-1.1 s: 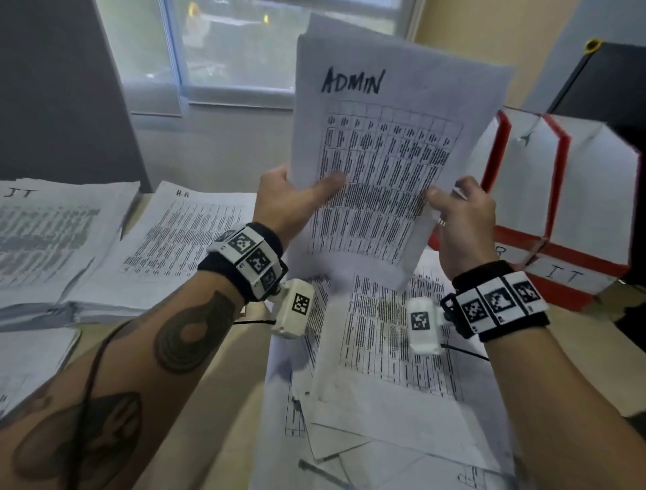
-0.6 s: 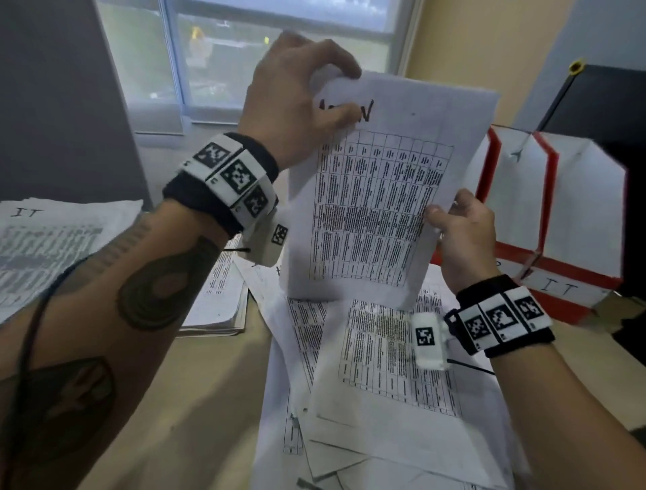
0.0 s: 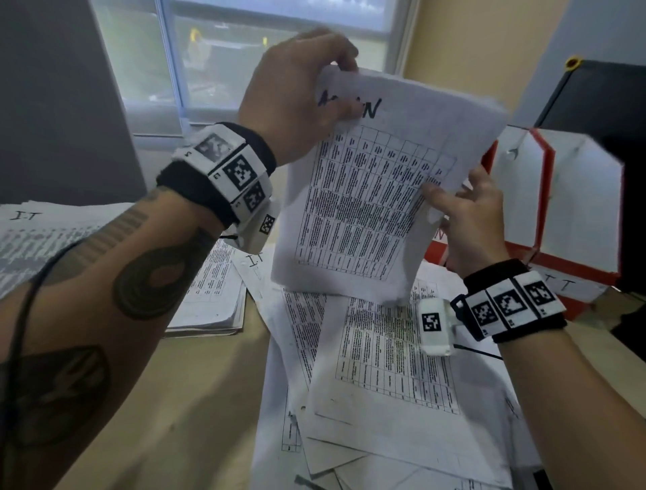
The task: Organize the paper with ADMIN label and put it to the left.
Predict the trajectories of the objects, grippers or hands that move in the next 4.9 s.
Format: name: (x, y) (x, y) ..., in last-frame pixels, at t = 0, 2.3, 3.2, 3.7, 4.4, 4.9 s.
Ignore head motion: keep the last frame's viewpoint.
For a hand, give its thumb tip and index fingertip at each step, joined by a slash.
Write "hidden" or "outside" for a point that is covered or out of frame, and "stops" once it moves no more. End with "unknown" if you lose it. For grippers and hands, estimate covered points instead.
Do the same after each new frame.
sheaf of papers labeled ADMIN: (365, 192) outside outside outside hidden hidden
left hand: (358, 104)/(346, 78) outside (192, 328)/(175, 291) (355, 309)/(334, 267) (353, 302)/(358, 251) (351, 257)/(358, 249)
right hand: (425, 183)/(435, 165) (393, 317)/(389, 302) (362, 317)/(376, 274) (370, 314)/(380, 250) (426, 280)/(423, 273) (397, 282)/(405, 278)

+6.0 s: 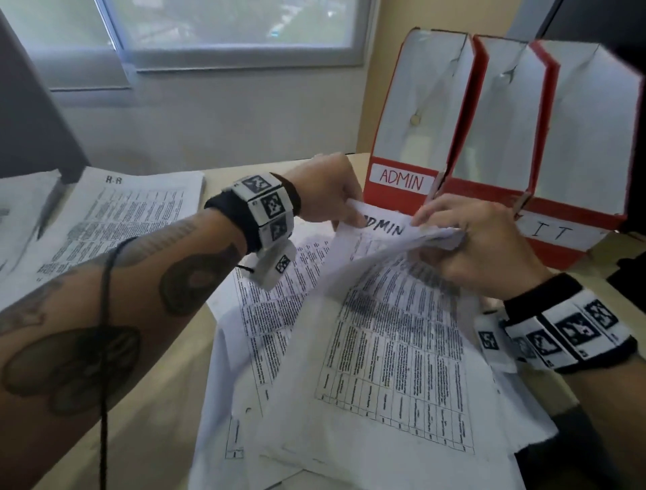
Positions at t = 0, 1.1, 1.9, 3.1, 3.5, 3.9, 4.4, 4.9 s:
sheaf of papers labeled ADMIN: (396, 333) (412, 347) (436, 172) (346, 133) (343, 101) (318, 118) outside outside
left hand: (361, 220)/(350, 222) (410, 222)/(400, 216) (383, 143)/(350, 155) (256, 24)/(247, 69) (285, 120)/(271, 104) (262, 147)/(241, 173) outside outside
right hand: (411, 255)/(412, 249) (436, 275)/(452, 263) (565, 82)/(590, 79) outside/(453, 35) (392, 100)/(411, 90) (347, 141)/(361, 130) (286, 271)/(305, 249) (308, 279)/(307, 265)

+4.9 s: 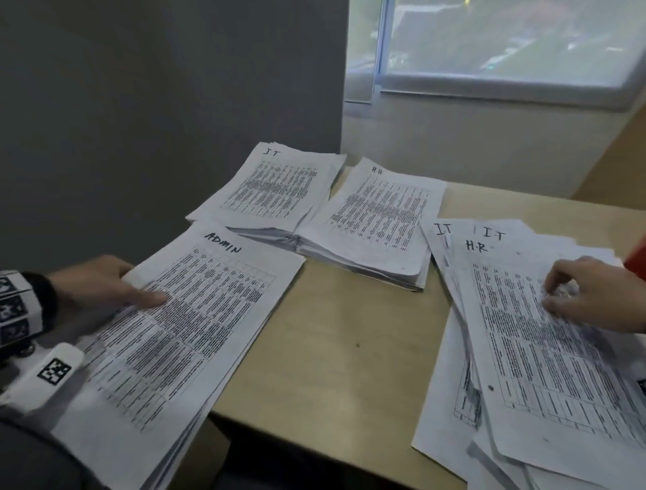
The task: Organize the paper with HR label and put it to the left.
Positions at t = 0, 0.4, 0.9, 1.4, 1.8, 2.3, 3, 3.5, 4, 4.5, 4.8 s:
sheaf of papers labeled ADMIN: (180, 328) (272, 250) stops
sheaf of papers labeled HR: (550, 343) (550, 343) (550, 343) (567, 347) (613, 402) (629, 419) (598, 387) (588, 383) (597, 378) (601, 378) (607, 396)
left hand: (167, 305)/(158, 305) (198, 279)/(172, 236) (468, 273)/(445, 244) (507, 246)/(504, 243) (497, 267)/(479, 251) (472, 244)/(475, 247) (493, 275)/(473, 252) (458, 246)/(463, 251) (494, 226)/(485, 229) (502, 211)/(471, 236) (475, 282)/(460, 256)
right hand: (542, 310)/(550, 297) (532, 300)/(535, 284) (517, 302)/(516, 247) (522, 277)/(530, 233) outside/(631, 298) (582, 290)/(590, 296) (602, 278)/(605, 240) (543, 279)/(550, 276) (552, 282)/(539, 266) (577, 275)/(582, 242) (629, 300)/(627, 284)

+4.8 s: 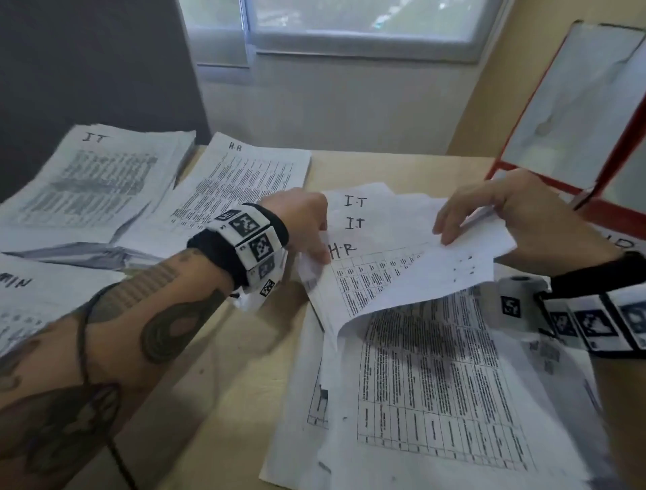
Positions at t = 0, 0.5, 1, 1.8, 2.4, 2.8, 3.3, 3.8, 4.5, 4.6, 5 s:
sheaf of papers labeled HR: (434, 364) (436, 366) (431, 365) (440, 384) (430, 371) (430, 383) (431, 382) (431, 373) (432, 385) (429, 384) (446, 375)
left hand: (334, 261)/(318, 235) (338, 235)/(318, 215) (331, 220)/(323, 209) (341, 266)/(324, 240) (373, 229)/(363, 215) (368, 216)/(332, 216) (341, 249)/(327, 230) (410, 195)/(368, 209) (364, 236)/(345, 236) (412, 258)/(392, 251) (422, 209)/(379, 202)
right hand: (454, 256)/(447, 244) (434, 263)/(433, 259) (422, 260)/(422, 260) (466, 270)/(451, 262) (439, 257)/(433, 253) (470, 264)/(477, 209) (477, 289)/(484, 273) (459, 254)/(462, 230) (457, 275)/(453, 268) (440, 272)/(444, 264) (509, 247)/(520, 247)

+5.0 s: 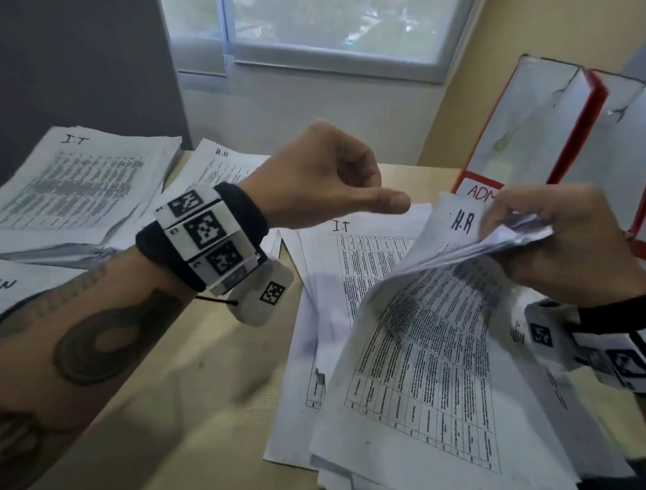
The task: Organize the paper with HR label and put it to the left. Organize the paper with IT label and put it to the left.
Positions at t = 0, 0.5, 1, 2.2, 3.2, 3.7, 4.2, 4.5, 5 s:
sheaf of papers labeled HR: (429, 354) (471, 187) (505, 197) (497, 193) (219, 198) (222, 200) (222, 183) stops
left hand: (409, 207)/(371, 202) (398, 149)/(392, 167) (421, 168)/(391, 143) (382, 224)/(381, 221) (197, 201)/(168, 197) (190, 204)/(166, 198) (305, 195)/(302, 194) (315, 196)/(304, 196) (318, 186)/(317, 181)
right hand: (478, 239)/(486, 239) (606, 141)/outside (562, 189)/(587, 172) (493, 259)/(496, 239) (421, 361)/(420, 329) (424, 363)/(419, 327) (436, 346)/(433, 305) (458, 361)/(463, 296) (467, 324)/(481, 258)

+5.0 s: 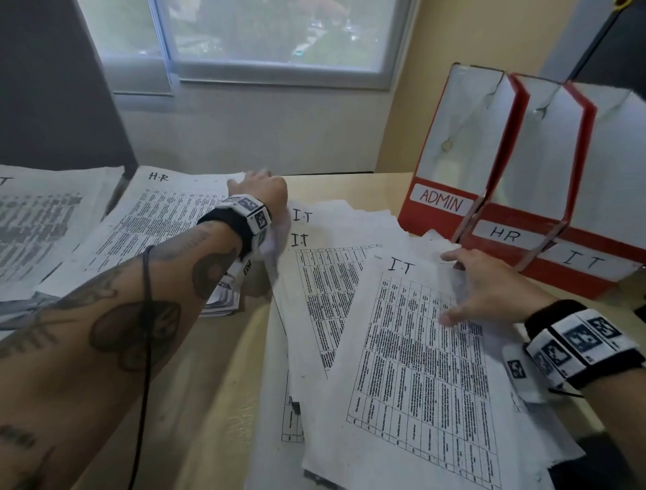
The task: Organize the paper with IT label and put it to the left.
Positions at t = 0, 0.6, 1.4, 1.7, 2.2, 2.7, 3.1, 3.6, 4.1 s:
sheaf of papers labeled IT: (422, 366) (415, 391) (432, 412) (431, 405) (415, 380) (417, 385) (411, 371) (404, 366) (407, 367)
left hand: (275, 205)/(273, 200) (316, 265)/(288, 247) (299, 251)/(300, 254) (328, 278)/(315, 277) (348, 260)/(344, 251) (335, 247)/(333, 233) (354, 272)/(361, 274) (359, 257)/(319, 286) (322, 245)/(322, 252)
right hand: (434, 327)/(440, 259) (420, 283)/(418, 287) (416, 316)/(434, 314) (407, 302)/(419, 301) (406, 270)/(408, 267) (410, 279)/(410, 267) (422, 260)/(422, 248) (417, 254)/(411, 255) (461, 274)/(456, 272)

